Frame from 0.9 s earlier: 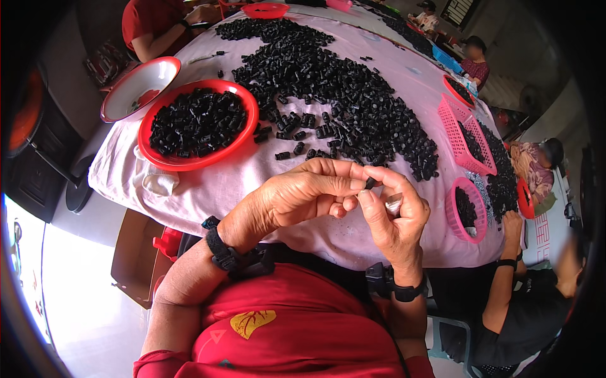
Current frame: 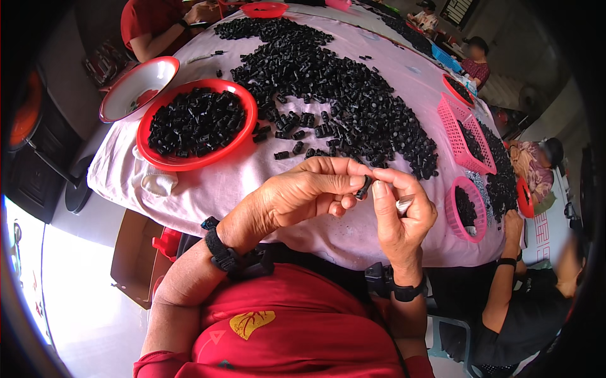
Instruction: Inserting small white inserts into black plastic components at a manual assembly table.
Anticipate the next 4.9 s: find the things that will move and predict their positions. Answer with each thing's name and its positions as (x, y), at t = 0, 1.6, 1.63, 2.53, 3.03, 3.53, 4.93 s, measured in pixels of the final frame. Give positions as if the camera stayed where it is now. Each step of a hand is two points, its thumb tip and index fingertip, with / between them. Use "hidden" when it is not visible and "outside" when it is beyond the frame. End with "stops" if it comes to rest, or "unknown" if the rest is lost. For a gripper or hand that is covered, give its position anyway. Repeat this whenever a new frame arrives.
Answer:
small silver metal tool: (401, 205) (386, 206) (386, 206) (383, 208) (386, 209) (402, 206) (383, 197)
left hand: (360, 178)/(372, 177) (356, 168)/(366, 172) (356, 168)/(367, 172) (356, 167)/(366, 170) (357, 168)/(367, 171) (358, 171)/(371, 171) (364, 181)/(376, 180)
right hand: (378, 185)/(380, 173) (358, 194)/(371, 203) (358, 194)/(371, 202) (355, 195)/(369, 205) (356, 194)/(370, 205) (378, 188)/(382, 204) (343, 206)/(373, 197)

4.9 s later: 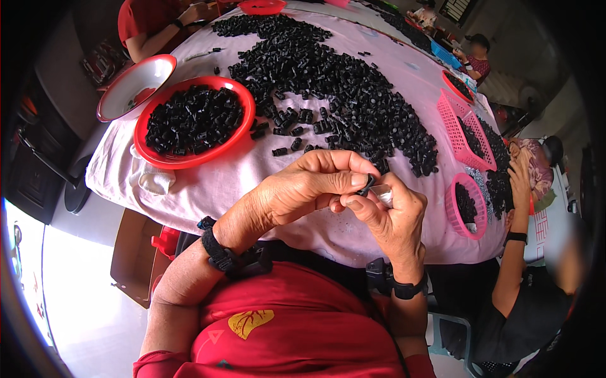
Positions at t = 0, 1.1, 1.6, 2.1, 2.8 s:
small silver metal tool: (383, 194) (386, 204) (402, 200) (406, 198) (397, 198)
left hand: (362, 177)/(375, 176) (354, 157)/(364, 169) (354, 161)/(367, 166) (357, 172)/(367, 170) (360, 179)/(372, 180)
right hand: (342, 203)/(372, 193) (358, 192)/(373, 183) (374, 182)/(382, 175) (377, 178)/(381, 172) (370, 183)/(372, 174)

